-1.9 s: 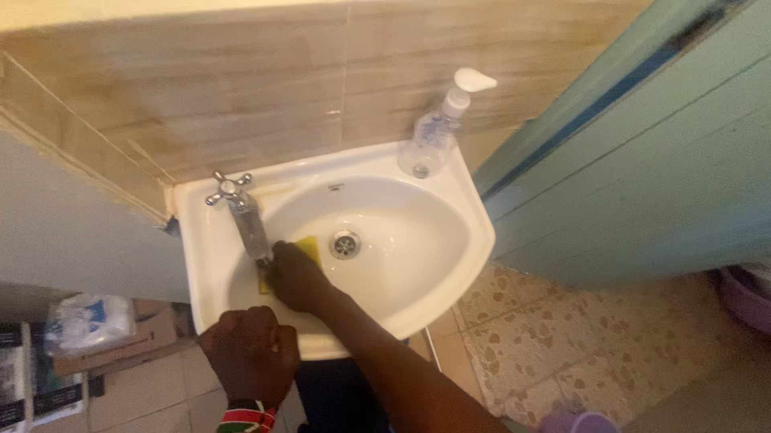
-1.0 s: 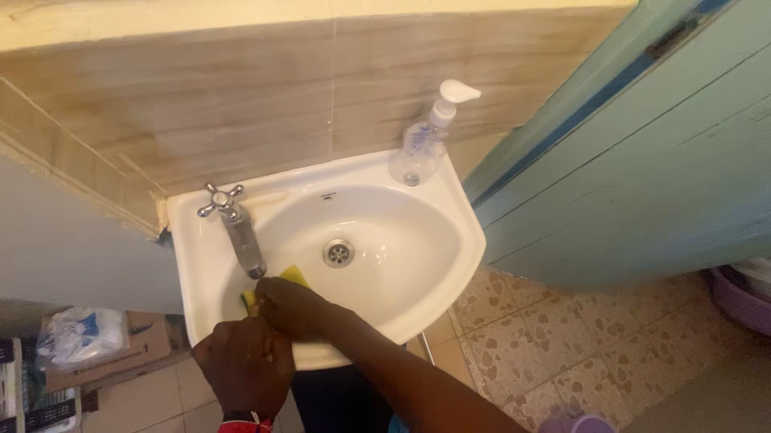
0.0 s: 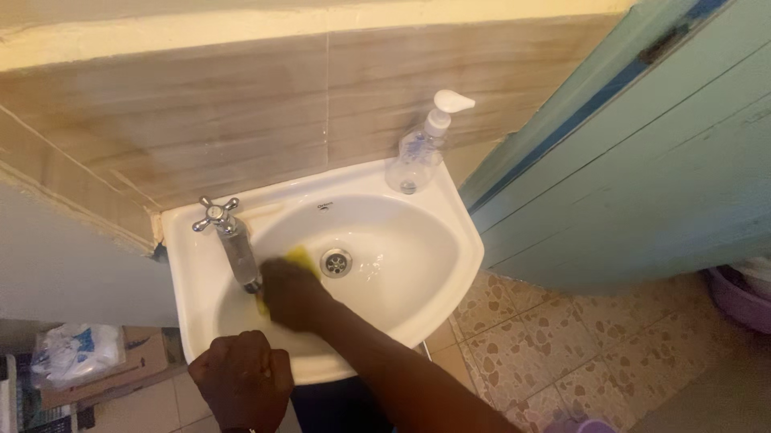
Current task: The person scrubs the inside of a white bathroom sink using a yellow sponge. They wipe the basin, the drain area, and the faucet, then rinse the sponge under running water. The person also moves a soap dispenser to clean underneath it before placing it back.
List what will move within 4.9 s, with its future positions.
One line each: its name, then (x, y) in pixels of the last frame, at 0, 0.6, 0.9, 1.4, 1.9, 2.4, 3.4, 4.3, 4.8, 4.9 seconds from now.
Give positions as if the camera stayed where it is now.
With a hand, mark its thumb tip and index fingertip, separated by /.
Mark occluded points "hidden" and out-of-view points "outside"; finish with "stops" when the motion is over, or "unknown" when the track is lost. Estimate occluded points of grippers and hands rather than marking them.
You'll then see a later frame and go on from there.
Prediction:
yellow sponge: (287, 275) (277, 296) (288, 274) (261, 303) (362, 264) (273, 303) (350, 248) (292, 326) (272, 294) (268, 287)
right hand: (262, 294)/(269, 285) (259, 312)/(267, 309) (264, 291)/(269, 284) (250, 323)/(253, 319) (342, 276)/(344, 260) (259, 320)/(267, 310) (345, 277)/(340, 266) (288, 328)/(300, 328) (265, 297)/(266, 275) (279, 295)/(276, 279)

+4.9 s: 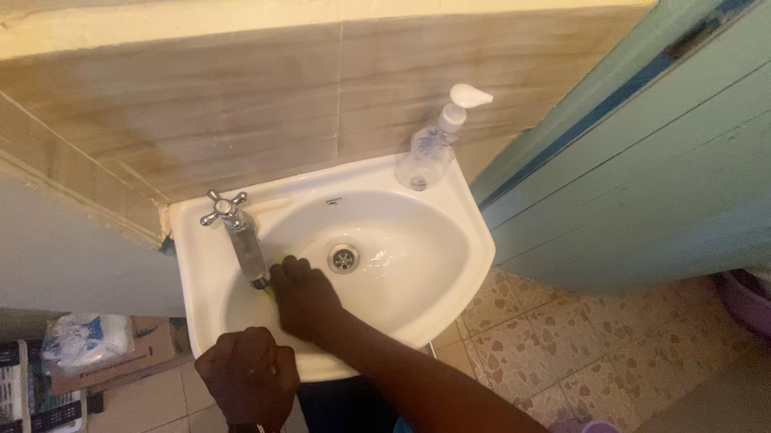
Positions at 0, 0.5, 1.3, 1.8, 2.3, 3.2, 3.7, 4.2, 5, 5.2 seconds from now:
yellow sponge: (275, 286) (278, 292) (269, 316) (263, 308) (381, 265) (282, 307) (256, 308) (289, 262) (265, 318) (261, 300)
left hand: (276, 349)/(268, 358) (277, 351)/(272, 362) (276, 357)/(270, 367) (273, 354)/(268, 363) (268, 356)/(262, 370) (280, 349)/(273, 359) (278, 353)/(270, 354) (276, 352)/(266, 362) (298, 377)/(271, 378) (306, 382)/(274, 374)
right hand: (286, 294)/(283, 278) (288, 300)/(276, 286) (276, 327)/(275, 313) (272, 321)/(267, 311) (366, 270)/(365, 259) (285, 324)/(271, 314) (264, 330)/(262, 322) (300, 279)/(290, 265) (267, 334)/(271, 328) (262, 296)/(259, 280)

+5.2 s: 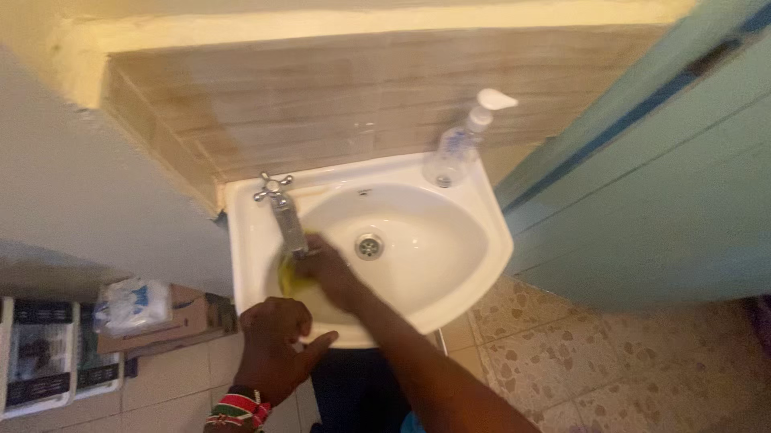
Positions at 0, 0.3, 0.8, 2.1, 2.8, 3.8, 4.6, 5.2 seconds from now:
yellow sponge: (296, 268) (292, 269) (284, 274) (286, 262) (293, 258) (282, 264) (284, 280) (279, 277)
left hand: (333, 339)/(307, 328) (343, 351)/(315, 326) (341, 361)/(313, 338) (343, 356)/(314, 335) (341, 363)/(310, 350) stops
right hand: (298, 265)/(296, 251) (287, 258)/(289, 248) (274, 262)/(280, 259) (276, 247)/(283, 239) (286, 233)/(300, 232) (271, 258)/(274, 258) (263, 247)/(272, 256) (264, 293)/(287, 290)

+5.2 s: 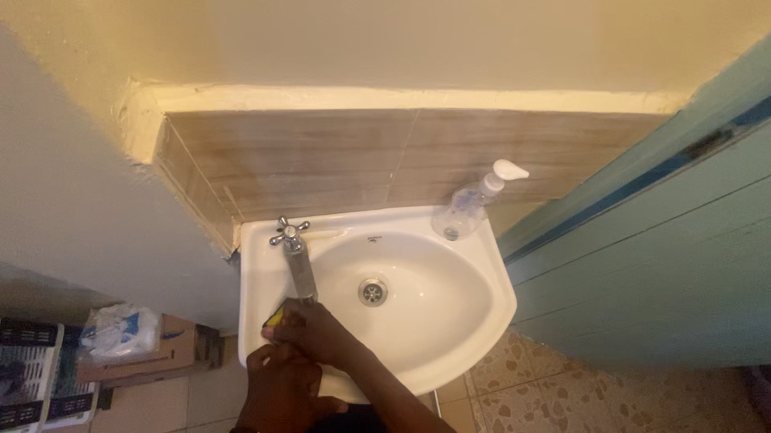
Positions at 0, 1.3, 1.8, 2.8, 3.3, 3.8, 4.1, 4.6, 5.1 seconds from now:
yellow sponge: (282, 316) (295, 302) (287, 313) (321, 305) (319, 316) (303, 325) (312, 314) (308, 322) (307, 312)
left hand: (343, 413)/(312, 396) (313, 385)/(309, 395) (343, 408)/(312, 393) (342, 414)/(304, 401) (350, 403)/(308, 399) (338, 411)/(302, 400) (341, 415)/(308, 397) (341, 408)/(305, 392) (343, 400)/(308, 388)
right hand: (267, 333)/(290, 329) (298, 284)/(297, 277) (280, 291)/(287, 286) (299, 316)/(316, 290) (306, 317)/(314, 310) (299, 338)/(306, 330) (298, 325)/(302, 307) (304, 345)/(307, 332) (301, 325)/(306, 314)

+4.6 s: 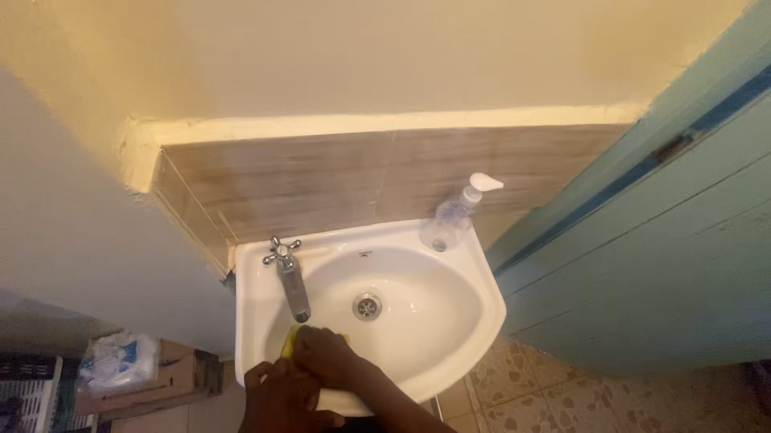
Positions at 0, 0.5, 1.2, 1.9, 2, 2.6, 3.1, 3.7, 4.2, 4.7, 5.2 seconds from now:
yellow sponge: (306, 342) (306, 332) (315, 339) (307, 332) (303, 333) (300, 328) (302, 340) (296, 347) (380, 290) (308, 346) (317, 322)
right hand: (302, 364)/(306, 351) (300, 345)/(305, 333) (309, 343)/(318, 340) (303, 340)/(307, 331) (295, 337)/(301, 330) (291, 337)/(299, 325) (301, 353)/(307, 352) (291, 363)/(298, 355) (368, 304)/(373, 296) (303, 350)/(311, 346) (306, 315)/(314, 307)

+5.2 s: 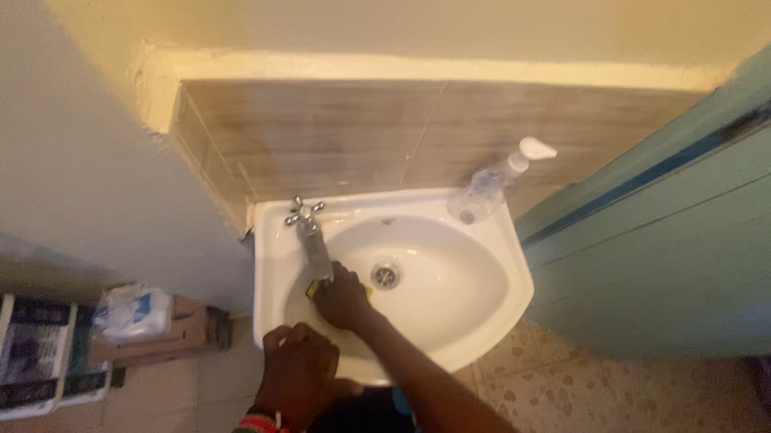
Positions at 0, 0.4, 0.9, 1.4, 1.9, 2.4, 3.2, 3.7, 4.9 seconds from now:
yellow sponge: (331, 287) (312, 304) (311, 303) (317, 304) (324, 296) (319, 293) (323, 291) (320, 299) (320, 296)
right hand: (321, 280)/(329, 273) (316, 314)/(318, 310) (314, 312)/(320, 304) (314, 308)/(321, 302) (315, 296)/(322, 293) (323, 304)/(325, 299) (320, 295)/(327, 298) (313, 304)/(322, 301) (312, 299)/(322, 292)

